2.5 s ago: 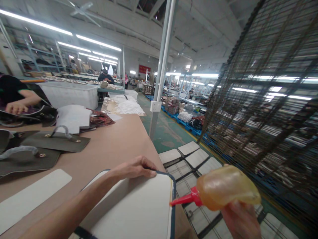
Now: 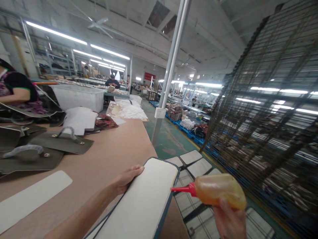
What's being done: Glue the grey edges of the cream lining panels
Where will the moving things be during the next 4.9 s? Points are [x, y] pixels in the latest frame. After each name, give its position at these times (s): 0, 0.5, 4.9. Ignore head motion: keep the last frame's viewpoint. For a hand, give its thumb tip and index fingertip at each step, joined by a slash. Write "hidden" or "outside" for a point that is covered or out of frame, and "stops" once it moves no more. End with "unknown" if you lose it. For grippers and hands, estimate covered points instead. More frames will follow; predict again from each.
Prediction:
amber glue bottle with red nozzle: [217, 191] [212, 194] [189, 196]
cream lining panel with grey edges: [143, 203] [141, 206] [167, 174]
left hand: [147, 168]/[145, 172] [148, 167]/[145, 171] [144, 175]/[145, 171]
right hand: [218, 194]/[225, 185] [214, 197]/[223, 187] [199, 199]/[191, 191]

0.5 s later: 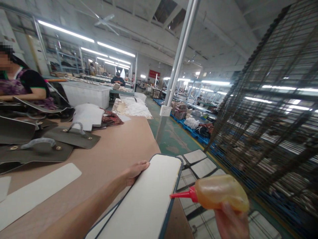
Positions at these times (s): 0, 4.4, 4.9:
amber glue bottle with red nozzle: [219, 194] [195, 195] [209, 199]
cream lining panel with grey edges: [147, 201] [172, 171] [167, 176]
left hand: [154, 164]/[150, 168] [149, 171]/[150, 168] [171, 166]/[172, 152]
right hand: [221, 197]/[231, 188] [205, 198]/[197, 189] unknown

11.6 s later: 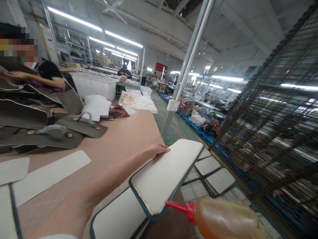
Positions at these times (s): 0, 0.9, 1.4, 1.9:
amber glue bottle with red nozzle: hidden [218, 207] [230, 172] [220, 193]
cream lining panel with grey edges: [167, 174] [165, 161] [172, 171] [172, 170]
left hand: [174, 152]/[170, 153] [166, 145]/[165, 146] [180, 149]/[178, 149] [179, 149]/[173, 146]

